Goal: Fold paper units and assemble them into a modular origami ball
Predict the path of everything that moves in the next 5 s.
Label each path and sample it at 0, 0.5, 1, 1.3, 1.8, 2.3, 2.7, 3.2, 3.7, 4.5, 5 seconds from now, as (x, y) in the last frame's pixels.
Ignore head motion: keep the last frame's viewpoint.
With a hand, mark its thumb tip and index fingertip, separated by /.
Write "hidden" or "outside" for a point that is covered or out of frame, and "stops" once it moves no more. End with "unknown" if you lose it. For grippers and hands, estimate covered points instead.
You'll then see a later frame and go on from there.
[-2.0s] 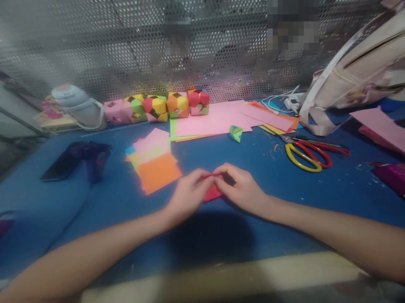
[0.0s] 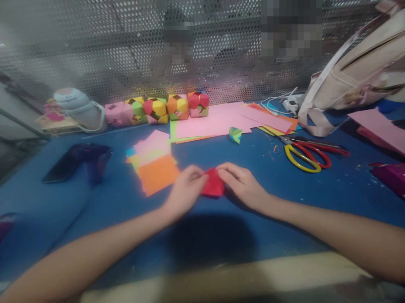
red folded paper unit: (213, 183) (210, 180) (212, 184) (209, 183) (211, 189) (211, 191) (212, 189) (213, 192) (212, 188) (237, 149) hidden
left hand: (208, 176)/(205, 181) (206, 173)/(204, 177) (209, 176)/(206, 177) (208, 176)/(206, 179) (208, 180)/(213, 179) (210, 181)/(213, 189) (209, 177)/(215, 178) (213, 182)/(215, 184) (210, 180)/(209, 184) (213, 190)/(220, 184) (231, 243)/(231, 246)
right hand: (219, 172)/(214, 178) (218, 172)/(217, 179) (220, 181)/(211, 171) (219, 175)/(212, 174) (214, 179)/(215, 187) (214, 179)/(216, 189) (217, 176)/(218, 187) (215, 180)/(217, 189) (214, 179)/(218, 190) (222, 144)/(224, 141) (158, 153)/(156, 145)

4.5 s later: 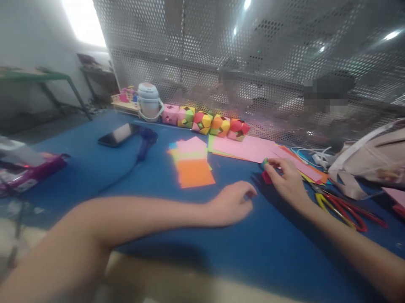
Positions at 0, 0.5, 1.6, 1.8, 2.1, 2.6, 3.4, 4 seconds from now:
pink square paper sheet: (191, 146) (188, 147) (199, 129) (225, 136) (249, 174) (246, 178) (247, 197) (248, 199)
left hand: (248, 202)/(256, 199) (262, 262)/(259, 267) (260, 251)/(268, 253) (246, 204)/(254, 206) unknown
right hand: (264, 165)/(263, 163) (194, 153)/(194, 146) (211, 119)/(209, 127) (234, 126)/(239, 134) (253, 157)/(257, 164) (253, 176)/(252, 162) (259, 198)/(255, 201) (260, 208)/(253, 214)

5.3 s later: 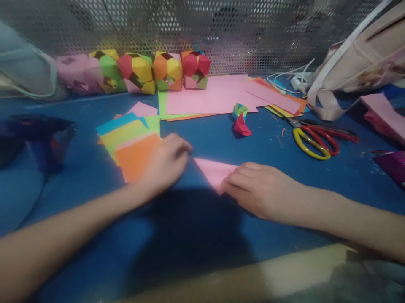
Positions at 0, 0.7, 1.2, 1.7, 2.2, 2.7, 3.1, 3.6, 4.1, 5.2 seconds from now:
pink square paper sheet: (216, 173) (217, 174) (220, 171) (210, 165) (221, 174) (225, 175) (219, 152) (219, 180) (218, 161) (214, 168)
left hand: (186, 152)/(191, 154) (199, 177)/(199, 178) (213, 183)/(207, 190) (215, 187)/(213, 183) (214, 188)/(198, 180) (215, 178)/(214, 167) (203, 157)/(206, 148) (215, 161)/(211, 165) (208, 150)/(205, 154) (226, 173)/(220, 153)
right hand: (231, 193)/(229, 194) (231, 194)/(233, 198) (230, 193)/(232, 197) (223, 181)/(214, 175) (254, 183)/(254, 188) (251, 150)/(259, 157) (254, 134)/(250, 144) (226, 165)/(234, 171) (230, 148)/(229, 165) (224, 180)/(244, 186)

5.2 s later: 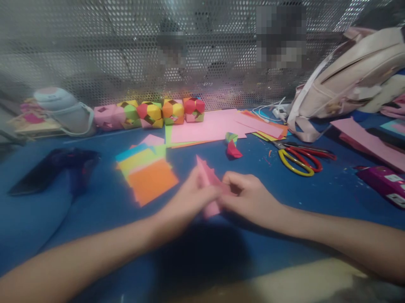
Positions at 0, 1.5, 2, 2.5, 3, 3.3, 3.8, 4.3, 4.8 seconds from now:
pink square paper sheet: (210, 185) (216, 200) (213, 201) (215, 200) (215, 200) (215, 200) (215, 200) (213, 200) (218, 201)
left hand: (219, 189)/(215, 174) (202, 189)/(208, 183) (194, 190)/(198, 194) (193, 191)/(195, 196) (191, 192)/(194, 196) (190, 193)/(194, 196) (189, 193)/(193, 196) (188, 193)/(193, 196) (205, 198)/(211, 204)
right hand: (218, 195)/(233, 199) (216, 189)/(215, 189) (225, 204)/(223, 206) (227, 204)/(229, 207) (228, 205)/(230, 207) (228, 206)/(232, 208) (228, 205)/(232, 209) (232, 212)/(229, 216) (230, 212)/(232, 218)

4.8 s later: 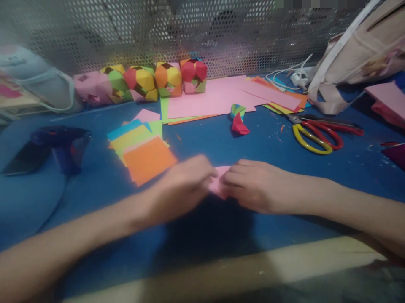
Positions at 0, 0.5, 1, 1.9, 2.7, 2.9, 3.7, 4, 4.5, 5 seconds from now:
pink square paper sheet: (218, 181) (213, 180) (211, 176) (225, 179) (211, 155) (212, 160) (209, 173) (210, 174) (207, 158) (213, 162)
left hand: (204, 178)/(211, 184) (190, 176)/(185, 184) (212, 194)/(215, 187) (218, 185)/(210, 176) (201, 154)/(201, 147) unknown
right hand: (231, 193)/(233, 197) (233, 194)/(232, 198) (232, 190)/(223, 190) (251, 154)/(245, 159) (227, 159)/(223, 158) (224, 159)/(217, 156) (219, 165)/(211, 166) (222, 168)/(224, 169) (218, 156)/(225, 172) (220, 156)/(213, 157)

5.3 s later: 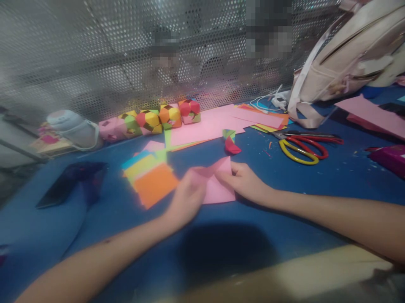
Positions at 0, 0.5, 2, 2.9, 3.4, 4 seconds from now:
pink square paper sheet: (214, 181) (215, 183) (213, 195) (211, 181) (207, 201) (212, 195)
left hand: (204, 182)/(207, 172) (204, 182)/(207, 174) (204, 172)/(204, 168) (209, 174)/(214, 185) (208, 173)/(213, 181) (208, 181)/(212, 184)
right hand: (216, 174)/(213, 177) (221, 173)/(218, 175) (216, 177)/(218, 182) outside/(24, 296) (190, 175)/(180, 169) (214, 181)/(217, 182)

